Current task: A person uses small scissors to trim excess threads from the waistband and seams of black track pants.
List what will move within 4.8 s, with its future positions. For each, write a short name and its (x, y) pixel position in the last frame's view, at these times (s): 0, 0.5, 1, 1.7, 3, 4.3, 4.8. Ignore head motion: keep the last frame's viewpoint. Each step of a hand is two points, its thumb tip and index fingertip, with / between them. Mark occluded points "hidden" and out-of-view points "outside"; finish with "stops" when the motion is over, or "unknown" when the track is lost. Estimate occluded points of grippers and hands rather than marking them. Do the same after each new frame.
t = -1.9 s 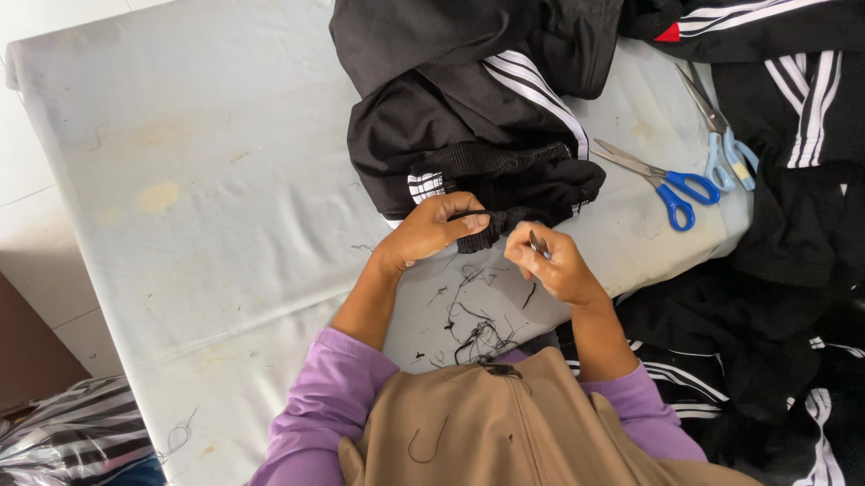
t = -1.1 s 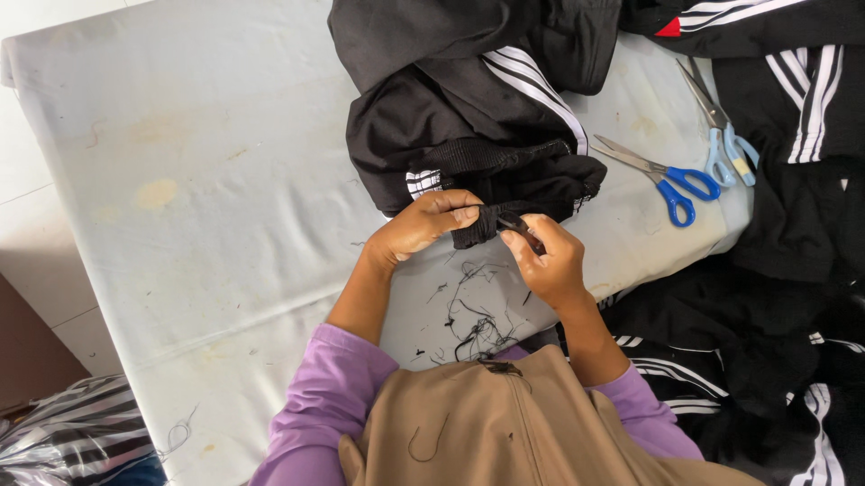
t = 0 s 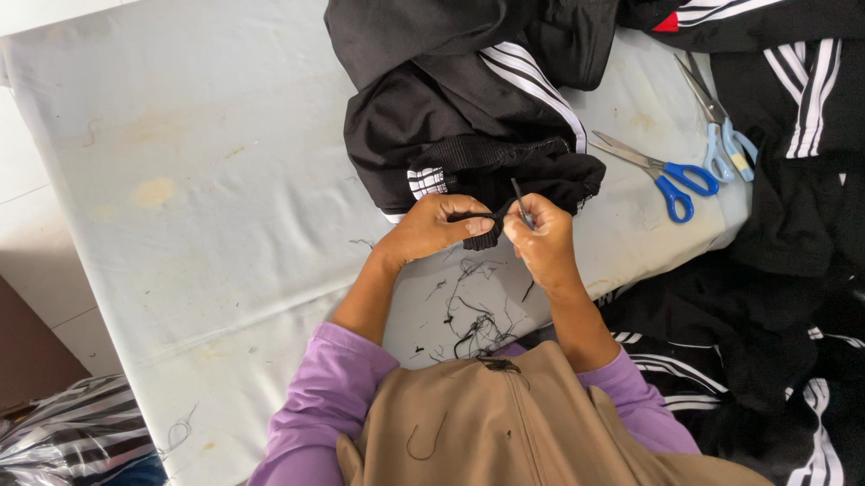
small black thread snips: (522, 205) (526, 215) (530, 225) (520, 233) (522, 219) (535, 224) (518, 236)
left hand: (490, 226)/(495, 220) (481, 214)/(492, 213) (485, 218)/(493, 219) (477, 207)/(486, 213) (485, 219)/(490, 214) (480, 206)/(488, 211) (478, 206)/(484, 213)
right hand: (510, 219)/(510, 222) (505, 246)/(506, 249) (504, 238)/(507, 236) (504, 232)/(521, 231) (503, 220)/(507, 225) (505, 229)/(502, 236) (496, 213)/(495, 208)

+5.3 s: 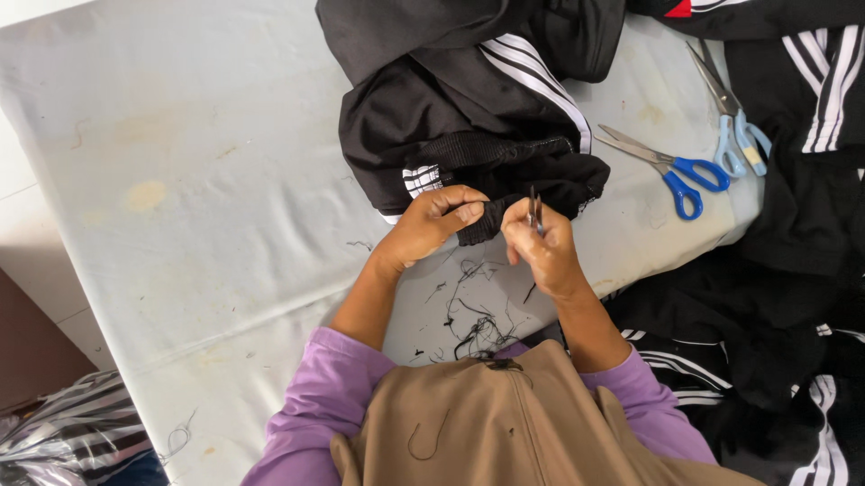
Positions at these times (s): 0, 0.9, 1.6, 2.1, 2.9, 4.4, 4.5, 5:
black track pants with white stripes: (468, 97) (474, 97) (473, 97) (471, 96) (471, 95) (485, 93) (488, 92) (489, 77)
small black thread snips: (535, 213) (516, 234) (512, 232) (507, 231) (512, 230) (543, 213) (559, 183) (569, 180)
left hand: (481, 206)/(491, 206) (477, 208)/(488, 205) (476, 208)/(486, 203) (476, 210)/(485, 206) (477, 211)/(485, 206) (509, 191)/(518, 195) (513, 176)/(522, 181) (503, 176)/(514, 177)
right hand: (507, 227)/(502, 231) (506, 235)/(513, 233) (505, 234)/(510, 240) (503, 233)/(509, 239) (507, 233)/(512, 238) (526, 201)/(527, 206) (534, 189)/(530, 192) (542, 183)/(531, 188)

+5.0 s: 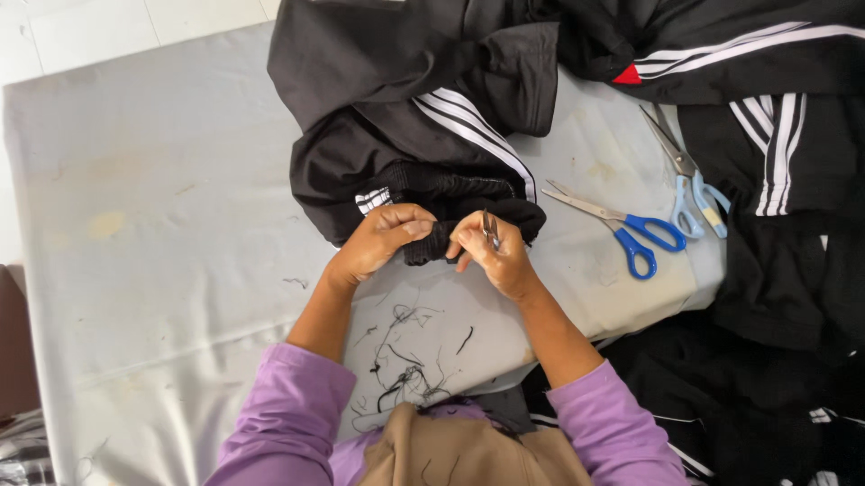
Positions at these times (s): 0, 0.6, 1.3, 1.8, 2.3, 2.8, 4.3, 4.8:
black track pants with white stripes: (407, 132) (400, 147) (405, 141) (407, 140) (399, 141) (396, 141) (391, 137) (385, 144)
small black thread snips: (489, 231) (456, 264) (455, 266) (465, 255) stops
left hand: (424, 224)/(436, 226) (423, 232)/(438, 232) (420, 229)/(433, 228) (435, 263)/(439, 237) (431, 257)/(438, 232) stops
right hand: (460, 233)/(455, 238) (453, 245)/(443, 242) (450, 248)/(438, 242) (462, 238)/(451, 238) (462, 234)/(453, 231) (456, 235)/(455, 235) (458, 265)/(459, 261) (462, 257)/(457, 254)

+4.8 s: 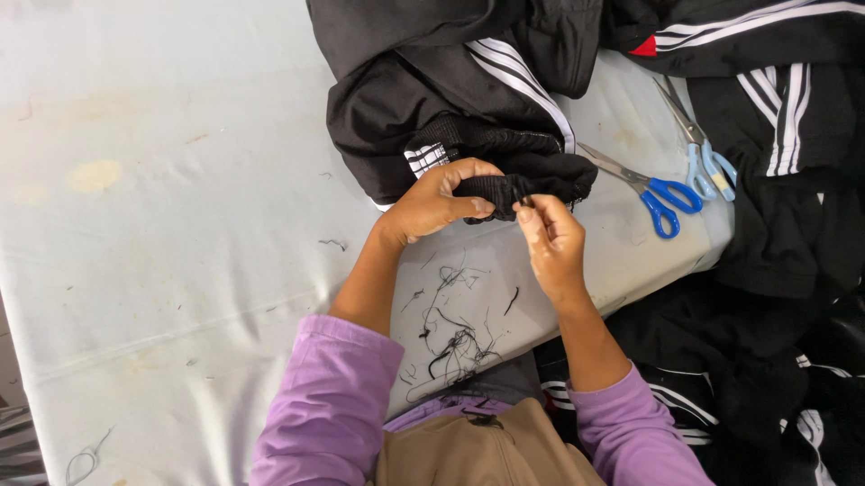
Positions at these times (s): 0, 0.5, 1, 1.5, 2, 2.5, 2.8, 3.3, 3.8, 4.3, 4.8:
small black thread snips: (531, 208) (554, 209) (526, 206) (536, 177) (529, 197) (551, 193) (541, 152) (546, 186) (573, 185) (538, 197) (532, 199)
left hand: (492, 208)/(503, 175) (483, 206)/(496, 168) (483, 201)/(497, 166) (482, 205)/(499, 170) (474, 198)/(494, 171) (483, 206)/(493, 175) (479, 205)/(494, 175) (470, 202)/(501, 163) stops
right hand: (525, 209)/(517, 207) (537, 212)/(539, 238) (505, 192)/(502, 197) (509, 182)/(510, 179) (502, 200)/(508, 203) (529, 190)/(533, 188) (514, 148)/(515, 153) (511, 189)/(516, 179) (538, 199)/(534, 207) (530, 201)/(530, 193) (519, 203)/(524, 196)

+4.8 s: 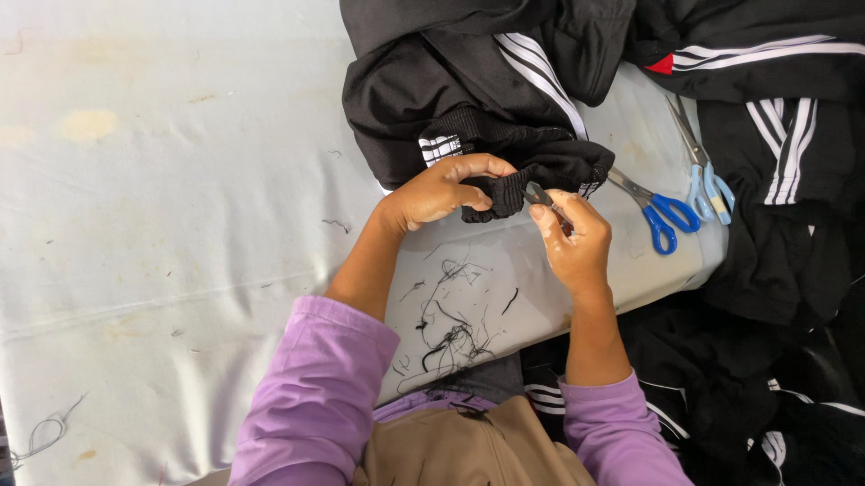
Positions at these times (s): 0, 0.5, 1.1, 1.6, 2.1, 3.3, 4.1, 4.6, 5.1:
small black thread snips: (546, 203) (546, 201) (544, 201) (543, 202) (542, 214) (546, 210) (545, 204) (575, 181) (578, 193)
left hand: (484, 205)/(519, 174) (486, 207)/(519, 177) (486, 206)/(517, 175) (486, 208)/(516, 179) (488, 209)/(511, 187) (502, 195)/(512, 179) (503, 202)/(513, 186) (502, 209)/(513, 190) (505, 215)/(515, 193)

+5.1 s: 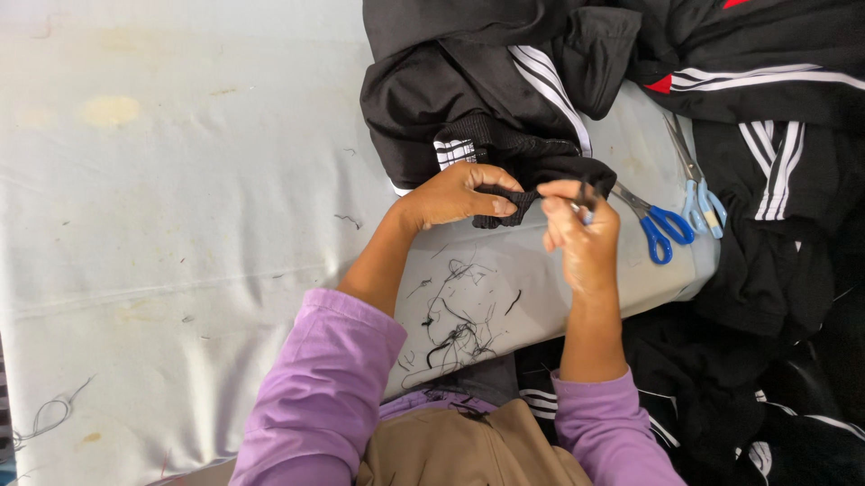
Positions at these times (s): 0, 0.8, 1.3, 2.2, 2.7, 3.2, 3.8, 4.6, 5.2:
black track pants with white stripes: (493, 92) (492, 91) (498, 70) (496, 70) (487, 108) (493, 104) (485, 106) (484, 70) (479, 80)
small black thread snips: (584, 198) (606, 201) (589, 171) (651, 168) (600, 238) (602, 241) (617, 215) (613, 155) (550, 192)
left hand: (512, 217)/(523, 197) (502, 183)/(514, 173) (467, 158)/(477, 148) (481, 202)/(494, 180) (424, 228)/(413, 230) (406, 163)/(408, 171) (423, 181)/(419, 181) (276, 144)/(271, 137) (360, 157)/(339, 153)
right hand: (545, 201)/(543, 191) (579, 196)/(572, 192) (568, 160)/(571, 156) (628, 158)/(617, 158) (583, 225)/(570, 231) (585, 228)/(572, 232) (591, 208)/(594, 210) (603, 147)/(616, 147) (518, 187)/(539, 174)

